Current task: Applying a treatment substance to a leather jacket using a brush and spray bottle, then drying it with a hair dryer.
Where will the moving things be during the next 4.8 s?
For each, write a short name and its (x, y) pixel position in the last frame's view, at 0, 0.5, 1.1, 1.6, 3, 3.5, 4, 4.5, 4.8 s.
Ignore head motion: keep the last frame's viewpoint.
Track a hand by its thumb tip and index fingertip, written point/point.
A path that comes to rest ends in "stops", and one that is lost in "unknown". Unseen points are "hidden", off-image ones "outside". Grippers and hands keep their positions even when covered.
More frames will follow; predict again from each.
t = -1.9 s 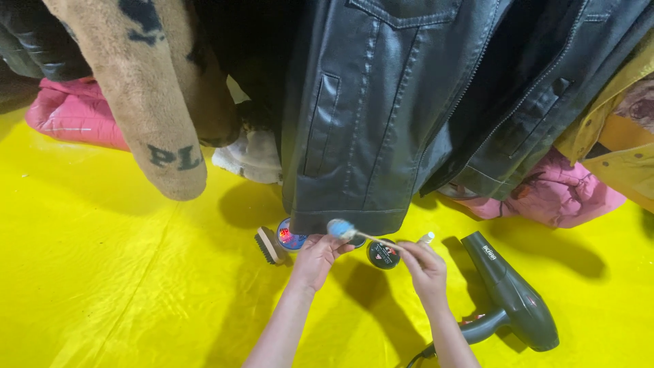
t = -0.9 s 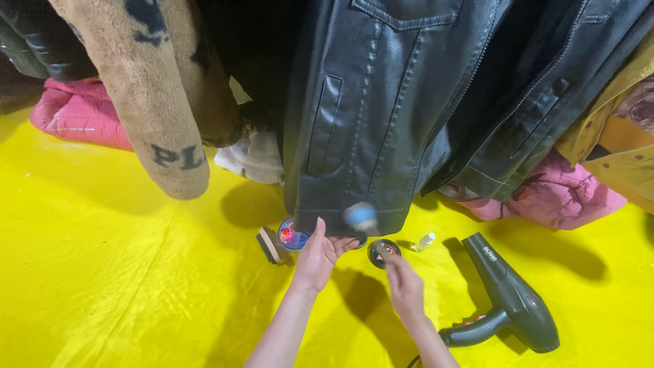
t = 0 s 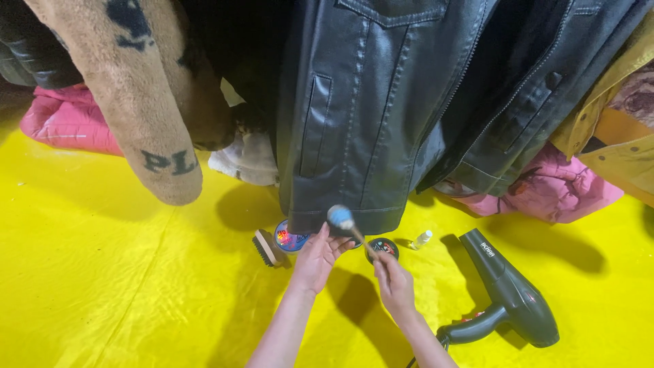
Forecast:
wooden-handled brush with blue head: (360, 238) (369, 247) (375, 216) (345, 208) (374, 294) stops
small clear spray bottle: (422, 239) (422, 239) (422, 239) (422, 239) (425, 235) (397, 191) (422, 220) (421, 238) (421, 238)
right hand: (381, 261)/(378, 251) (383, 268)/(381, 260) (390, 249)/(386, 240) (377, 228)/(373, 220) (419, 240)/(430, 216) (392, 189)/(393, 169) (413, 221)/(417, 212) (411, 238)/(441, 213) (398, 289)/(405, 271)

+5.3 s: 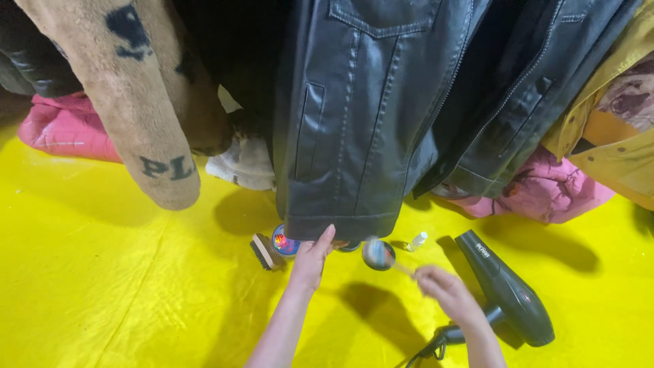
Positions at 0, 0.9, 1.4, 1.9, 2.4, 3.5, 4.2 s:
wooden-handled brush with blue head: (401, 268) (337, 239) (393, 212) (395, 240) (392, 251) (395, 236) (380, 307)
left hand: (335, 224)/(339, 222) (344, 237)/(345, 225) (332, 233)/(339, 227) (325, 235)/(335, 228) (329, 227)/(338, 237) (332, 229)/(343, 236) (342, 230)/(348, 234)
right hand: (419, 282)/(413, 281) (373, 233)/(366, 230) (409, 228)/(404, 223) (416, 245)/(411, 240) (414, 253)/(409, 248) (404, 255)/(399, 252) (490, 326)/(489, 315)

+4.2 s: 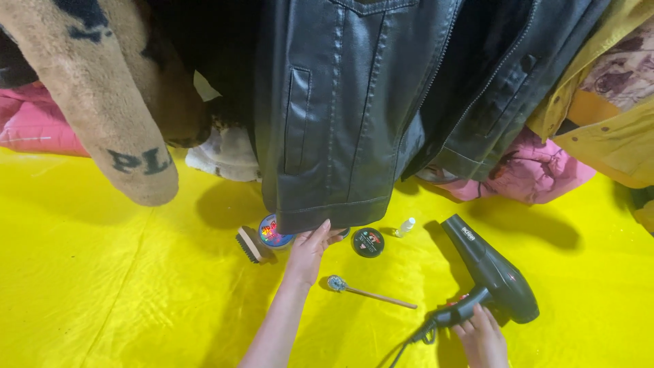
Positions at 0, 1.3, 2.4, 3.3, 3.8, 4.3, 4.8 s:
black hair dryer: (497, 274) (479, 277) (472, 284) (457, 276) (414, 271) (477, 235) (481, 263)
left hand: (329, 220)/(336, 223) (326, 221)/(332, 219) (326, 218)/(334, 214) (316, 213)/(336, 223) stops
right hand: (478, 306)/(477, 296) (435, 290)/(436, 296) (428, 304)/(427, 308) (421, 286)/(417, 300) (410, 311)/(411, 303) (425, 254)/(421, 265) (449, 280)/(441, 295)

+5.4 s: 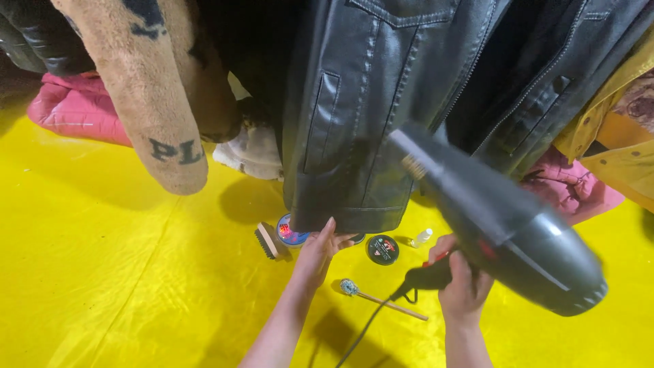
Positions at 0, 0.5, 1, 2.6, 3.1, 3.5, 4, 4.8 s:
black hair dryer: (504, 227) (509, 263) (528, 262) hidden (533, 249) (538, 211) (473, 253) (537, 294)
left hand: (332, 216)/(352, 227) (334, 218)/(349, 227) (336, 217)/(358, 227) (341, 224)/(347, 227) (344, 224)/(351, 231) (344, 227)/(352, 234) (340, 227)/(344, 233) (347, 226)/(352, 228)
right hand: (450, 249)/(439, 260) (467, 286)/(458, 296) (476, 278)/(465, 286) unknown

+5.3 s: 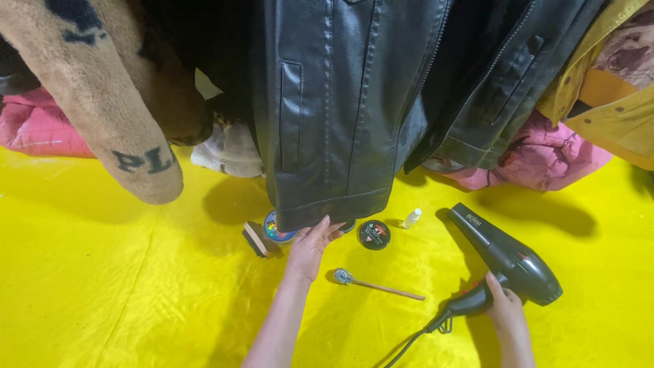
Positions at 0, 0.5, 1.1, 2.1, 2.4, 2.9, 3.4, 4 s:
wooden-handled brush with blue head: (377, 287) (377, 287) (377, 287) (377, 287) (377, 287) (377, 287) (376, 240) (376, 235)
small clear spray bottle: (411, 219) (411, 219) (413, 235) (369, 143) (432, 184) (415, 216) stops
right hand: (491, 273)/(486, 291) (413, 268)/(422, 250) (411, 237)/(418, 209) (366, 148)/(364, 122) (420, 186)/(429, 172) (415, 234)/(438, 214) (388, 256)/(386, 251) (400, 241)/(392, 235)

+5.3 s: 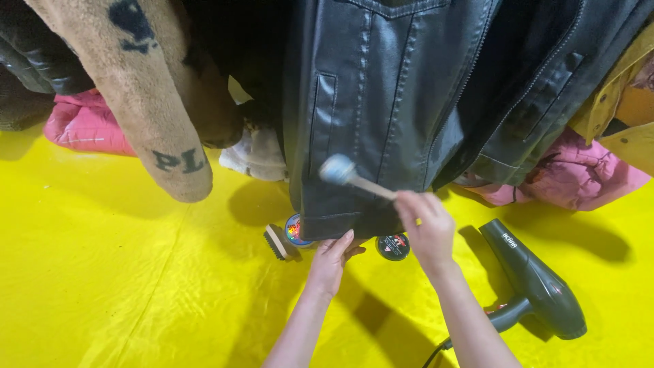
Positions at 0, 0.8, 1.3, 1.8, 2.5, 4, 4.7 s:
wooden-handled brush with blue head: (371, 186) (374, 185) (387, 219) (383, 243) (400, 239) (386, 244) (368, 238)
left hand: (349, 231)/(354, 222) (347, 231)/(351, 220) (348, 229)/(352, 228) (345, 228)/(348, 229) (341, 224)/(339, 223) (344, 223)/(351, 228) (344, 227)/(351, 227)
right hand: (397, 205)/(392, 198) (401, 212)/(394, 203) (398, 247)/(395, 239) (402, 259)/(399, 251) (397, 260)/(396, 256) (403, 268)/(401, 259) (389, 258)/(389, 246)

